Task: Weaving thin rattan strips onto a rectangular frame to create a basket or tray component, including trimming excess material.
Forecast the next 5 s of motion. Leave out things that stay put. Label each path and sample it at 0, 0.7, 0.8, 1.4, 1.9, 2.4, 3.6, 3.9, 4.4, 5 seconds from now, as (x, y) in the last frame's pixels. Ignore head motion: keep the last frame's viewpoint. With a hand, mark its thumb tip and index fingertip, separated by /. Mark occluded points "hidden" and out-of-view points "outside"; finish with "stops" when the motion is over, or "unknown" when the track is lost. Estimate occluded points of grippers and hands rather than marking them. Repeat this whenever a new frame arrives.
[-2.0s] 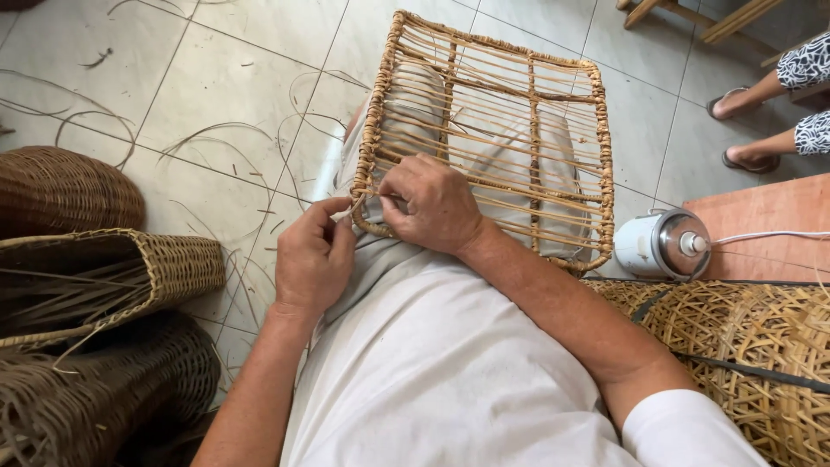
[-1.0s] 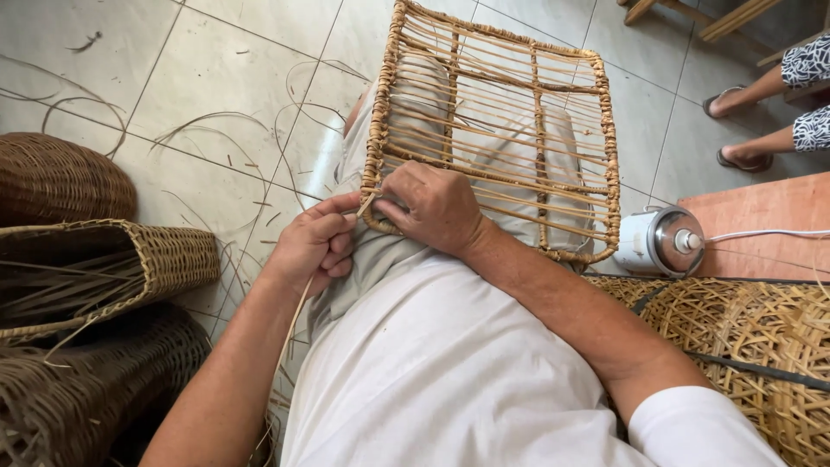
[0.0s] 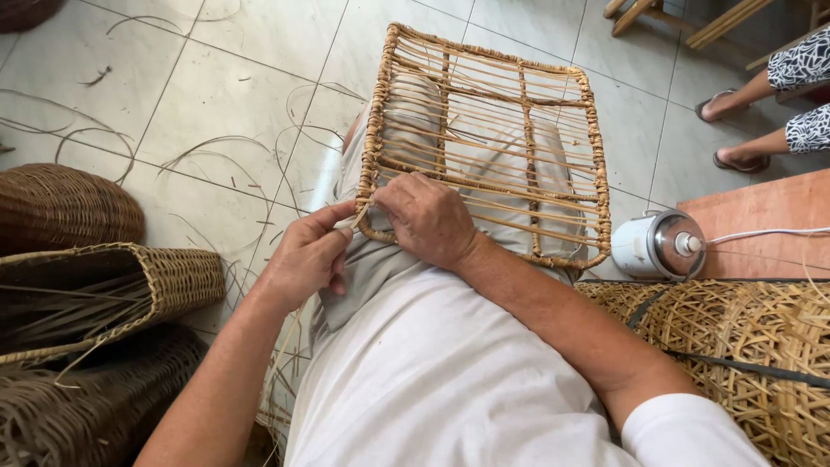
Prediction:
thin rattan strip: (354, 219) (352, 222) (352, 224) (291, 314) (297, 321) (362, 196) (319, 308) (370, 207) stops
left hand: (344, 236)/(359, 206) (343, 234)/(356, 203) (342, 237)/(358, 203) (336, 240)/(359, 205) (339, 243)/(356, 199) (379, 204)/(348, 202) (373, 220)/(347, 222) (371, 216)/(348, 227) stops
right hand: (381, 201)/(377, 200) (384, 203)/(376, 200) (380, 202)/(375, 202) (383, 206)/(385, 199) (351, 233)/(355, 231) (383, 253)/(370, 238) (390, 239)/(367, 202) (381, 231)/(379, 229) (385, 202)/(396, 203) (387, 197)/(382, 204)

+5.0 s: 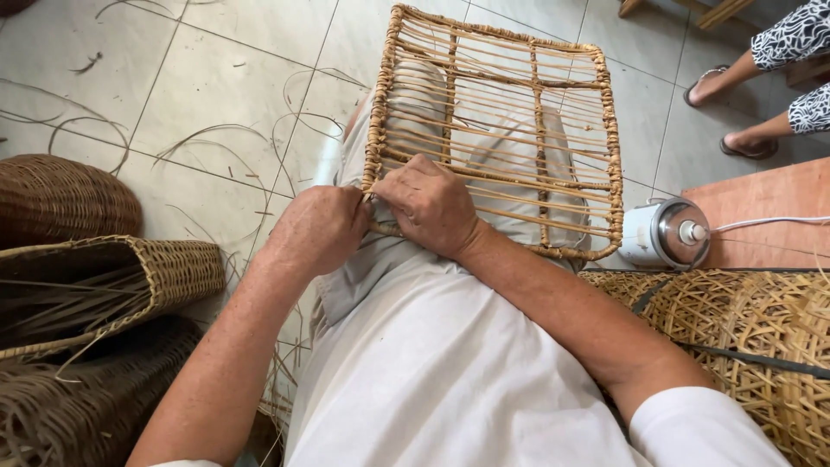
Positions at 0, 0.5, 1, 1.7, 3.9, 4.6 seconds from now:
thin rattan strip: (367, 198) (358, 203) (353, 208) (352, 206) (376, 186) (449, 255)
left hand: (363, 209)/(347, 223) (350, 213)/(339, 229) (352, 222)/(338, 245) (340, 217)/(350, 241) unknown
right hand: (383, 187)/(378, 194) (366, 192)/(371, 197) (368, 191)/(365, 197) (375, 203)/(380, 197) (427, 123)/(392, 130) (489, 168)/(523, 117)

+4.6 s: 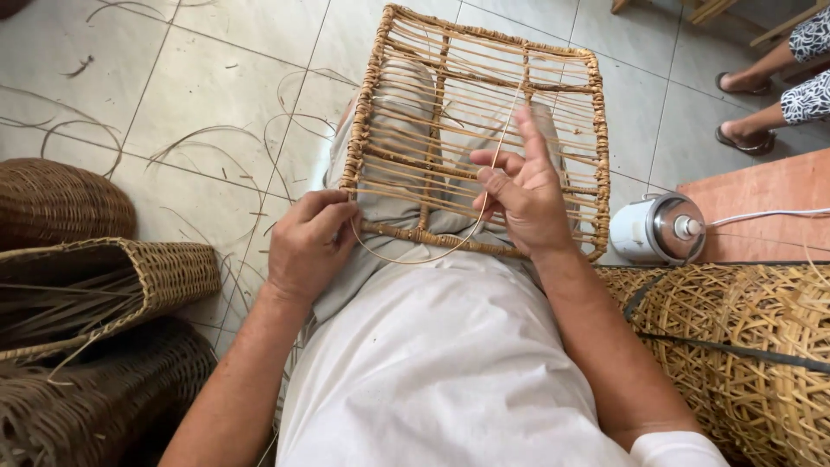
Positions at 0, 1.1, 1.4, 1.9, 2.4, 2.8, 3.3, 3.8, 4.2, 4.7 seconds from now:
rectangular woven rattan frame: (479, 135) (506, 131) stops
thin rattan strip: (447, 253) (517, 272) (401, 275) (389, 261) (346, 262) (341, 222) (335, 290) (324, 292) stops
red-handled scissors: hidden (584, 301) (584, 301) (584, 301) (584, 296) (565, 317) (610, 282) (528, 280) (532, 264) (527, 263)
left hand: (357, 209)/(356, 207) (471, 278)/(452, 265) (559, 341)/(553, 319) (563, 308)/(557, 301) (425, 332)/(450, 311) (371, 289)/(390, 273) (481, 298)/(496, 282) (467, 263)/(483, 244) (490, 249)/(487, 253) (492, 244)/(492, 252)
right hand: (485, 166)/(519, 115) (605, 259)/(670, 217) (561, 315)/(609, 273) (584, 316)/(638, 292) (562, 320)/(572, 300) (557, 326)/(551, 321) (558, 322)/(557, 308) (494, 330)/(498, 290) (489, 323)/(497, 283) (495, 306)/(517, 305)

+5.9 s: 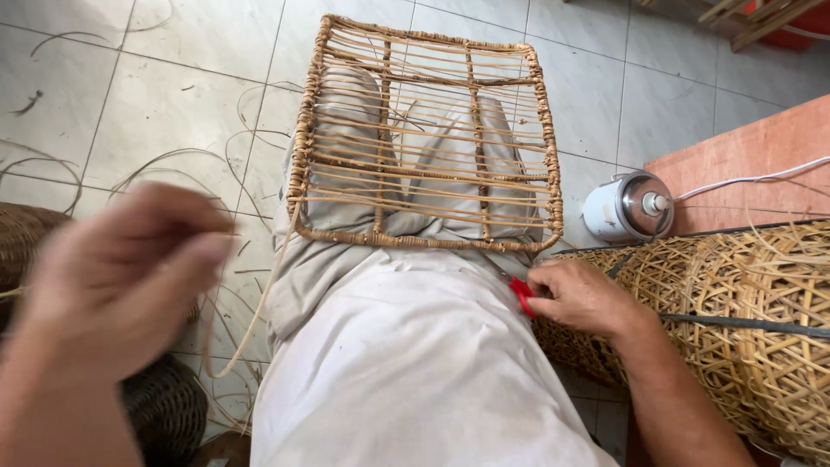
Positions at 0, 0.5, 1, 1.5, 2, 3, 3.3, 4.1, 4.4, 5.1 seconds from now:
thin rattan strip: (230, 367) (303, 313) (403, 295) (415, 281) (397, 293) (396, 300) (395, 299) (393, 299) (390, 296) (383, 302)
left hand: (218, 255)/(221, 235) (147, 215)/(133, 207) (454, 64)/(457, 72) (421, 107)/(398, 107) (309, 226)/(288, 204) (318, 228)/(297, 216) (314, 221)/(296, 218) stops
right hand: (529, 304)/(547, 301) (521, 302)/(532, 299) (490, 160)/(513, 122) (421, 149)/(431, 134) (345, 192)/(340, 199) (341, 213)/(351, 220) (339, 218)/(354, 223) (335, 211)/(351, 214) (339, 208)/(350, 212) (317, 212)/(338, 218)

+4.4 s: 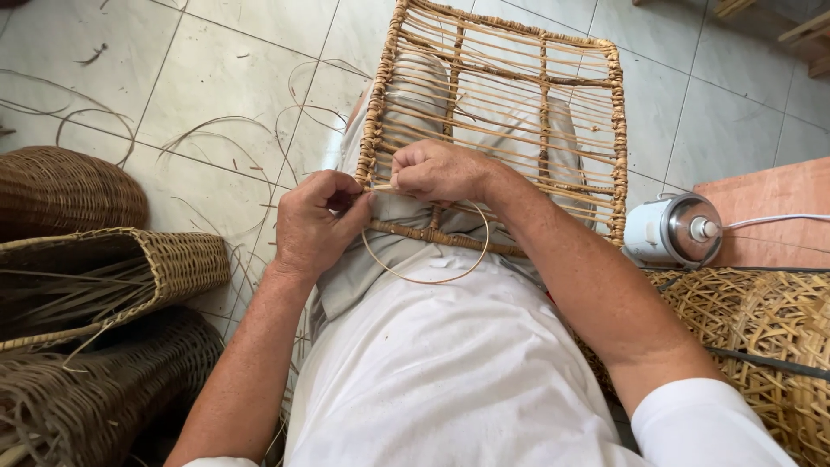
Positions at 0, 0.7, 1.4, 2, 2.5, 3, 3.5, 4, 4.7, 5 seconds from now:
thin rattan strip: (438, 283) (429, 287) (435, 286) (429, 284) (430, 286) (430, 286) (434, 289) (433, 284) (437, 264) (444, 253)
left hand: (374, 199)/(356, 193) (373, 197)/(355, 193) (370, 194)/(356, 187) (369, 192)/(356, 191) (371, 194)/(355, 188) (371, 194)/(357, 180) (369, 183)/(366, 171) (364, 185)/(354, 179) (361, 204)/(362, 200) (361, 202)/(360, 201)
right hand: (399, 188)/(410, 194) (377, 188)/(396, 198) (390, 183)/(400, 191) (385, 189)/(395, 198) (378, 188)/(391, 195) (373, 177)/(386, 185) (394, 188)/(384, 189) (398, 178)/(388, 183) (397, 192)/(398, 195) (406, 188)/(392, 189)

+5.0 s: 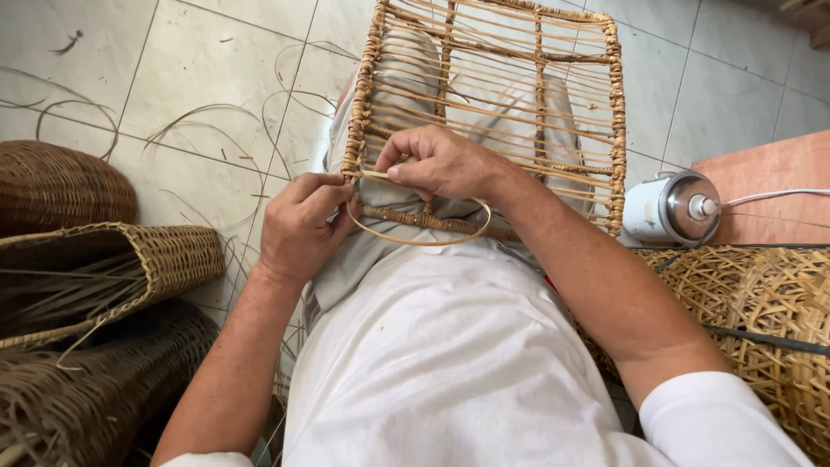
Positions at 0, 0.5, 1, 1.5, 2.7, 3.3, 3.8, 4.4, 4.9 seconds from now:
thin rattan strip: (437, 243) (438, 236) (436, 258) (435, 249) (429, 274) (424, 290) (423, 282) (432, 262) (424, 254)
right hand: (396, 177)/(382, 179) (395, 177)/(385, 179) (392, 174)/(378, 170) (386, 170)/(376, 167) (373, 177)/(368, 174) (367, 172)/(379, 165) (359, 177)/(369, 176) (375, 173)/(357, 164) (367, 169)/(345, 165)

